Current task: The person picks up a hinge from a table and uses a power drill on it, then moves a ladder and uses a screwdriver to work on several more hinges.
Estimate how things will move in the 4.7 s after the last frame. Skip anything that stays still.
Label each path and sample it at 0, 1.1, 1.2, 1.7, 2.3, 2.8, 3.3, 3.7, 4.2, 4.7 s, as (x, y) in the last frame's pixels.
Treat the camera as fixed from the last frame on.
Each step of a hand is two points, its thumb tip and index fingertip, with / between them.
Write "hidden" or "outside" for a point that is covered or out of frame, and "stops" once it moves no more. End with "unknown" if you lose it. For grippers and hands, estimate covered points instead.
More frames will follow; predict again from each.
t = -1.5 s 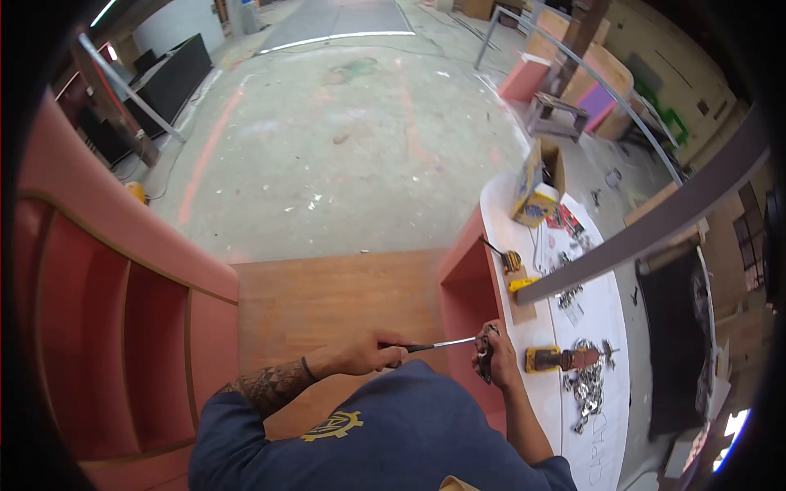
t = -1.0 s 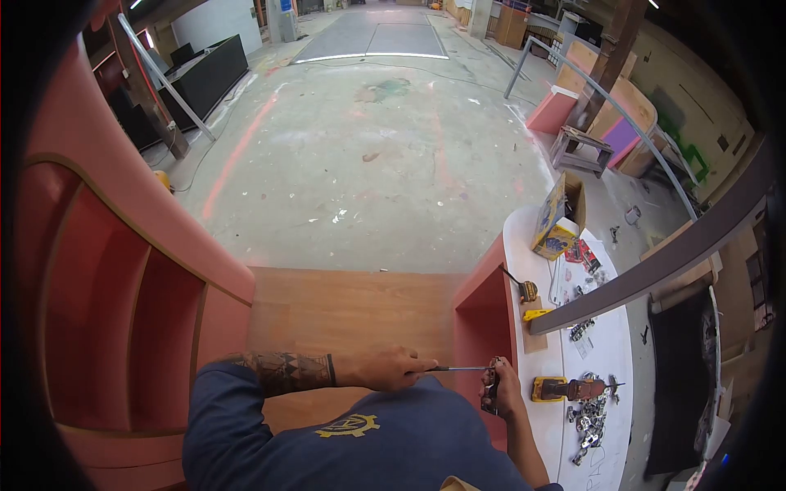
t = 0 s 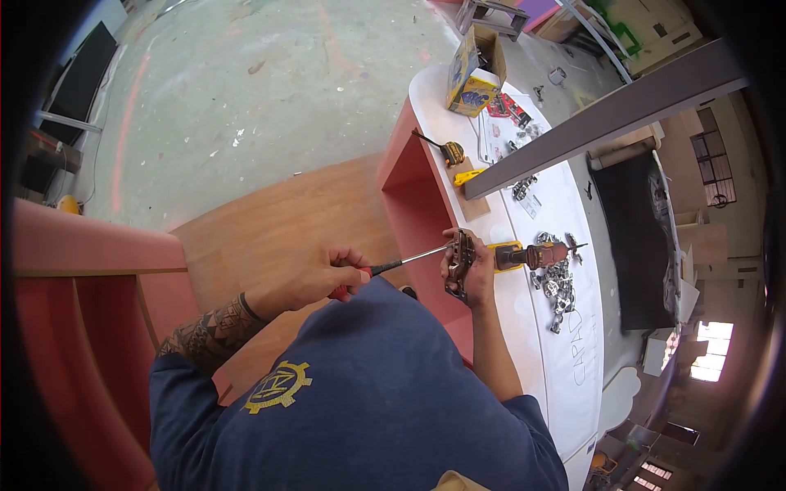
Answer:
red and black screwdriver: (388, 266) (391, 273) (390, 273) (382, 260) (372, 254) (382, 256) (393, 255) (391, 263) (399, 265) (413, 258)
metal cabinet hinge: (458, 265) (450, 281) (449, 281) (449, 275) (445, 264) (456, 262) (475, 261) (460, 276) (470, 273) (482, 272)
left hand: (365, 274)/(365, 272) (365, 273)/(372, 279) (363, 272)/(370, 280) (359, 274)/(373, 256) (349, 271)/(369, 252) (361, 263)/(374, 260) (369, 244)/(389, 239) (368, 275)/(384, 263) (382, 271)/(398, 270) (387, 270)/(404, 256)
right hand: (477, 238)/(449, 235) (461, 254)/(444, 250) (460, 255)/(444, 252) (457, 247)/(443, 247) (452, 234)/(437, 235) (466, 234)/(450, 232) (487, 234)/(471, 230) (471, 248)/(455, 246) (486, 243)/(467, 242) (501, 241)/(482, 239)

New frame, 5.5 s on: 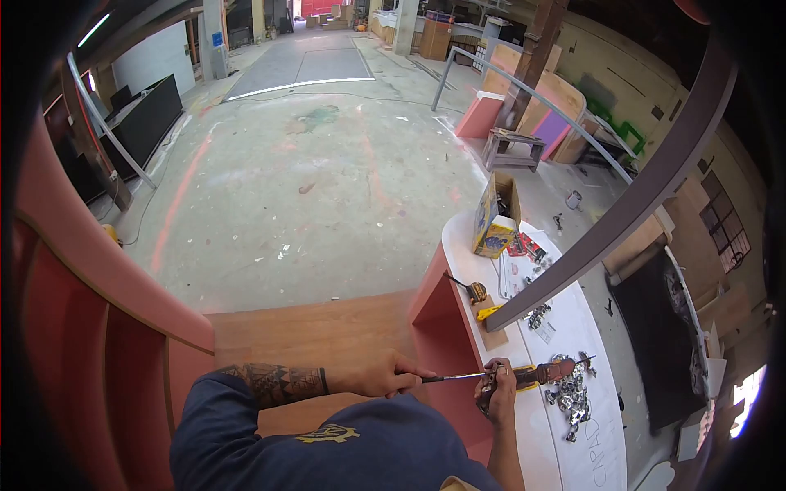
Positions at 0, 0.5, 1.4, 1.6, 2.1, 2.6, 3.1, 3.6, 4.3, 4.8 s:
red and black screwdriver: (434, 379) (439, 380) (434, 350) (459, 351) (484, 367) (478, 383) (466, 384) (477, 363) (454, 376) (411, 381)
metal cabinet hinge: (486, 390) (491, 393) (579, 415) (576, 410) hidden hidden hidden hidden hidden hidden
metal cabinet hinge: hidden hidden hidden hidden hidden hidden hidden hidden (498, 371) (466, 369)
left hand: (417, 383)/(432, 379) (422, 384)/(434, 379) (428, 359)/(429, 350) (452, 363)/(454, 351) (482, 380)/(476, 367) (479, 400)/(476, 382) (464, 403)/(462, 386) (473, 388)/(475, 364) (431, 391)/(445, 371) (389, 396)/(402, 380)
right hand: (502, 368)/(488, 367) (506, 370)/(491, 370) (592, 402)/(595, 395) (588, 395)/(588, 396) (578, 367)/(586, 360) (528, 325)/(537, 325) (587, 341)/(583, 342) (630, 369)/(621, 362) (509, 345)/(495, 346) (477, 342)/(461, 344)

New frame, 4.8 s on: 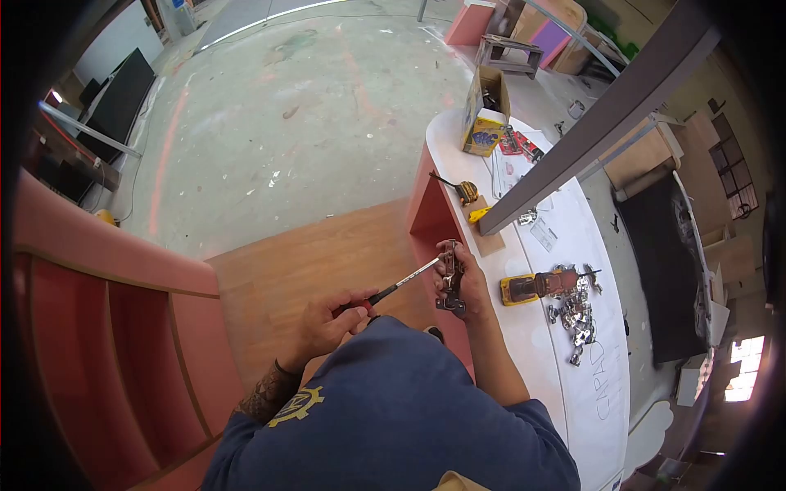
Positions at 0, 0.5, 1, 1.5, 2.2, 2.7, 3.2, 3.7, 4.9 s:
metal cabinet hinge: (450, 276) (446, 284) (446, 287) (449, 294) (452, 288) (460, 298) (464, 299) (463, 300) (444, 296)
left hand: (359, 312)/(374, 291) (346, 299)/(364, 297) (355, 303)/(371, 297) (362, 306)/(374, 296) (368, 306)/(376, 287) (364, 292)/(377, 307) (372, 304)/(377, 312) (371, 304)/(377, 310) (361, 305)/(379, 291)
right hand: (460, 244)/(442, 248) (448, 256)/(438, 258) (449, 256)/(439, 261) (450, 262)/(443, 269) (459, 258)/(448, 267) (466, 271)/(453, 275) (479, 269)/(454, 265) (476, 269)/(452, 271) (444, 271)/(437, 275)

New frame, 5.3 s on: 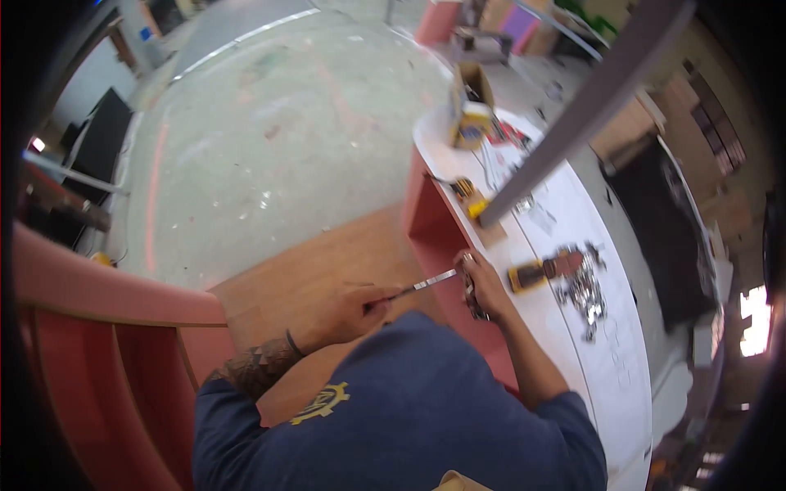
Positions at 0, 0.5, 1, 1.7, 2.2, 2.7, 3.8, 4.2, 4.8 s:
red and black screwdriver: (405, 291) (413, 293) (425, 306) (440, 312) (450, 314) (472, 327) (506, 320) (529, 312) (535, 309)
metal cabinet hinge: (472, 292) (480, 298) (479, 325) (492, 333) (501, 341) (518, 350) (540, 348) (544, 347) (557, 345)
left hand: (387, 304)/(400, 289) (395, 292)/(407, 284) (402, 315)/(415, 305) (420, 323)/(426, 315) (430, 322)/(442, 312) (454, 327)/(463, 328) (489, 320)/(497, 318) (511, 313)/(520, 308) (523, 305)/(528, 301)
right hand: (470, 261)/(458, 266) (483, 264)/(470, 270) (483, 289)/(471, 294) (499, 300)/(488, 307) (511, 306)/(497, 312) (531, 319)/(517, 323) (553, 319)/(538, 323) (557, 318)/(543, 322) (574, 314)/(558, 318)

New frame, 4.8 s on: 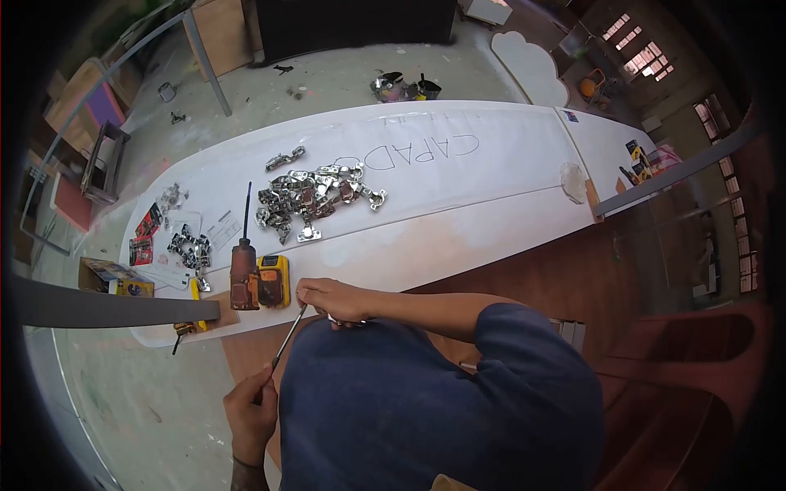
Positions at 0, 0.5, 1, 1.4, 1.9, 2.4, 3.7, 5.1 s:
red and black screwdriver: (278, 357) (261, 354) (261, 399) (280, 419) (266, 415) (253, 408) (264, 454) (276, 445)
metal cabinet hinge: (336, 320) (349, 189) hidden hidden hidden hidden hidden hidden
metal cabinet hinge: hidden hidden hidden hidden (277, 193) (342, 264) (305, 390) (298, 389)
left hand: (267, 382)/(266, 368) (262, 375)/(257, 360) (272, 413)/(262, 405) (292, 431)/(284, 426) (287, 430)/(267, 422) (271, 434)/(252, 411) (272, 472)/(266, 461) (264, 465)/(275, 456)
right hand: (301, 292)/(305, 307) (327, 190)/(334, 178) (252, 223)/(246, 213) (203, 260)/(187, 248) (261, 186)/(265, 183) (332, 246)/(317, 247) (282, 380)/(282, 384) (275, 372)/(265, 376)

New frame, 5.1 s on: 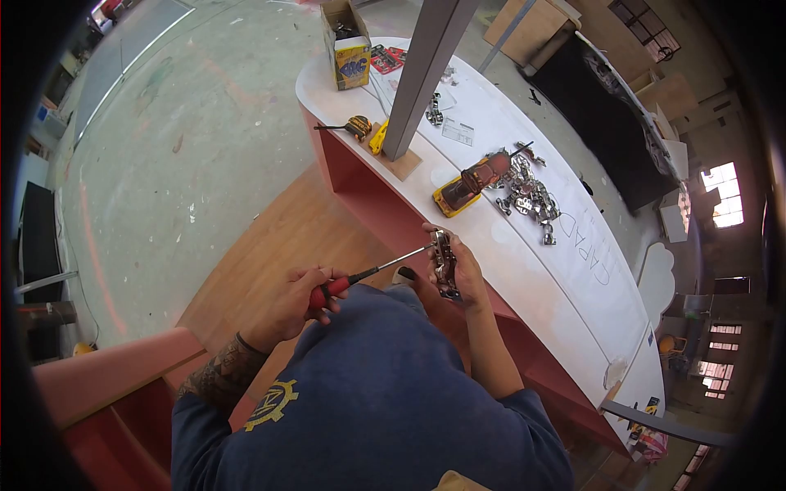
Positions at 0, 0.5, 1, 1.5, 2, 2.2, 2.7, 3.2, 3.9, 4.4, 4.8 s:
red and black screwdriver: (366, 273) (366, 278) (359, 280) (358, 290) (365, 291) (367, 289) (360, 298) (358, 291) (365, 292) (363, 285) (372, 251)
metal cabinet hinge: (445, 264) (443, 271) (430, 276) (432, 281) (430, 299) (431, 298) (424, 300) (427, 294) (432, 294) (432, 291) (470, 255)
left hand: (326, 271)/(342, 278) (339, 290)/(349, 278) (333, 301)/(352, 282) (338, 304)/(354, 299) (338, 306)/(359, 296) (340, 305)/(362, 294) (341, 307)/(354, 299) (337, 308)/(350, 292) (345, 305)/(356, 295) (343, 298)/(359, 284) (359, 269)/(362, 254)
right hand: (458, 235)/(428, 228) (452, 244)/(427, 243) (427, 248)/(410, 251) (428, 258)/(418, 260) (429, 272)/(417, 275) (431, 272)/(418, 274) (425, 276)/(414, 280) (425, 269)/(414, 273) (430, 267)/(418, 271) (432, 264)/(420, 268) (474, 241)/(473, 232)

